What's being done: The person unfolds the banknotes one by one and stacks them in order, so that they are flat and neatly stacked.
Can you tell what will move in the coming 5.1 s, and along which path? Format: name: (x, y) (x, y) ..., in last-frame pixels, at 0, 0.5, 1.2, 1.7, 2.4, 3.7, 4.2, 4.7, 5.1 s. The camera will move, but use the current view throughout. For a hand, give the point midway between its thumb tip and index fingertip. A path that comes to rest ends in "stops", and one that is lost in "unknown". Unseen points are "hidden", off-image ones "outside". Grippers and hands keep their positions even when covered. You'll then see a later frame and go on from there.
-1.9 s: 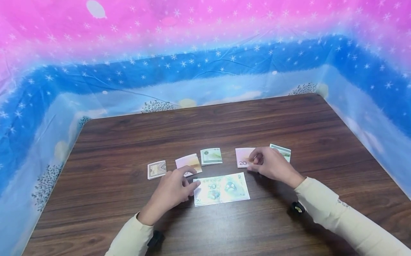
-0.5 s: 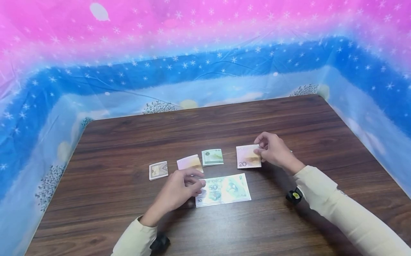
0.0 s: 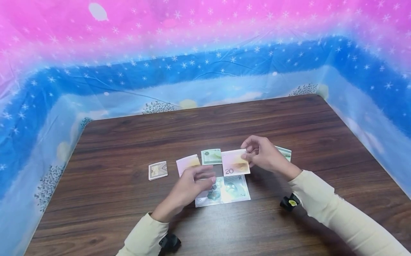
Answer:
pink 20 yuan banknote: (236, 162) (224, 170) (218, 168) (215, 165) (215, 169) (222, 183) (223, 188) stops
left hand: (211, 171) (211, 167) (207, 161) (210, 160) (205, 163) (200, 177) (200, 181) (198, 181) (189, 171)
right hand: (237, 152) (226, 158) (218, 164) (210, 166) (216, 167) (231, 173) (231, 177) (232, 178) (224, 170)

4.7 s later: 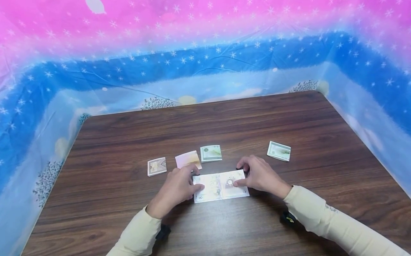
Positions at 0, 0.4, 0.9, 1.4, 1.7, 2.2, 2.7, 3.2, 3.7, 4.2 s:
pink 20 yuan banknote: (188, 159) (188, 159) (188, 159) (188, 161) (188, 160) (194, 159) (200, 155) (206, 157) (211, 157) (211, 161)
left hand: (197, 178) (188, 168) (189, 167) (188, 167) (188, 166) (192, 165) (186, 155) (193, 154) (206, 155) (204, 157)
right hand: (231, 175) (224, 167) (204, 166) (199, 164) (198, 160) (199, 158) (207, 154) (210, 159) (209, 161) (212, 163)

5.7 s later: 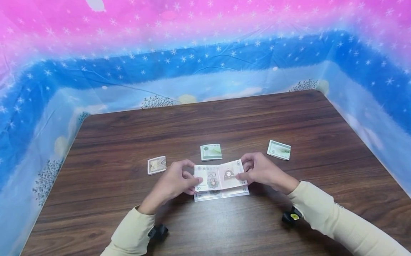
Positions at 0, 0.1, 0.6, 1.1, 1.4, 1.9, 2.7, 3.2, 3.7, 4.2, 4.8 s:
pink 20 yuan banknote: (220, 176) (220, 179) (220, 184) stops
green 2 yuan banknote: (211, 151) (211, 151) (211, 151) (211, 151) (211, 151) (211, 151) (216, 152) (214, 153) (214, 151) (212, 152) (220, 158)
left hand: (196, 172) (197, 175) (197, 179) (197, 164) (206, 161) (211, 163) (202, 152) (201, 150) (209, 149) (208, 150) (201, 155)
right hand: (232, 171) (232, 173) (234, 176) (230, 160) (224, 152) (219, 147) (221, 147) (217, 151) (211, 153) (211, 155) (223, 155)

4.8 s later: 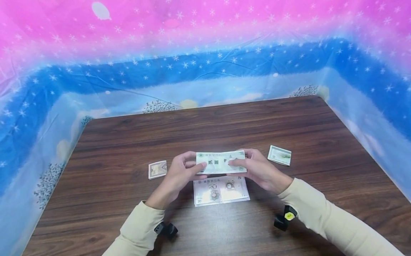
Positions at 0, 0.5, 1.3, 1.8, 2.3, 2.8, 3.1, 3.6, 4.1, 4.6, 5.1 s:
green 2 yuan banknote: (221, 162) (220, 171) (220, 187) stops
green 2 yuan banknote: (279, 156) (279, 156) (279, 156) (279, 156) (279, 156) (281, 157) (280, 157) (274, 160) (257, 155) (234, 155) (223, 158)
left hand: (201, 160) (200, 168) (202, 183) (201, 184) (199, 174) (200, 174) (200, 174) (201, 173) (207, 173) (217, 170) (219, 168)
right hand: (224, 159) (227, 164) (228, 179) (230, 178) (257, 156) (276, 154) (276, 155) (272, 154) (258, 151) (237, 154) (227, 159)

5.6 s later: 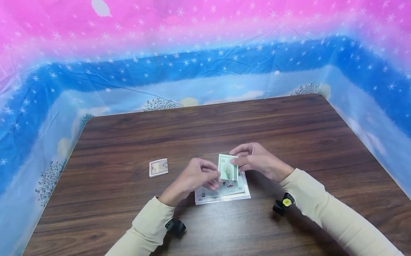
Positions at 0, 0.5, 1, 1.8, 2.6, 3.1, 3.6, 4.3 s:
green 2 yuan banknote: (228, 168) (225, 162) (224, 163) (221, 157) (225, 169) (222, 180) (220, 187) (222, 186)
left hand: (216, 171) (211, 166) (215, 162) (218, 158) (207, 166) (201, 175) (199, 182) (177, 168)
right hand: (226, 158) (226, 157) (221, 159) (216, 162) (228, 161) (228, 168) (226, 174) (227, 163)

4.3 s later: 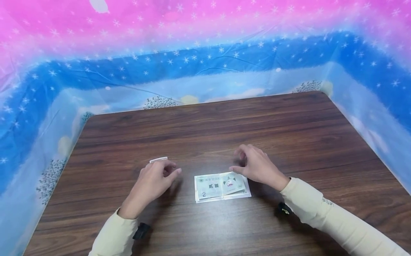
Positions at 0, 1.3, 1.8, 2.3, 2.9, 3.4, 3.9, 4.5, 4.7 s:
small brown banknote: (159, 160) (206, 155) (211, 153) (217, 152) (220, 153) (219, 153) (217, 152) (219, 161) (219, 166)
left hand: (177, 167) (213, 165) (218, 162) (223, 161) (205, 149) (209, 147) (212, 149) (201, 157) (201, 162)
right hand: (228, 161) (220, 148) (218, 147) (219, 147) (222, 146) (218, 150) (214, 153) (224, 157) (227, 163)

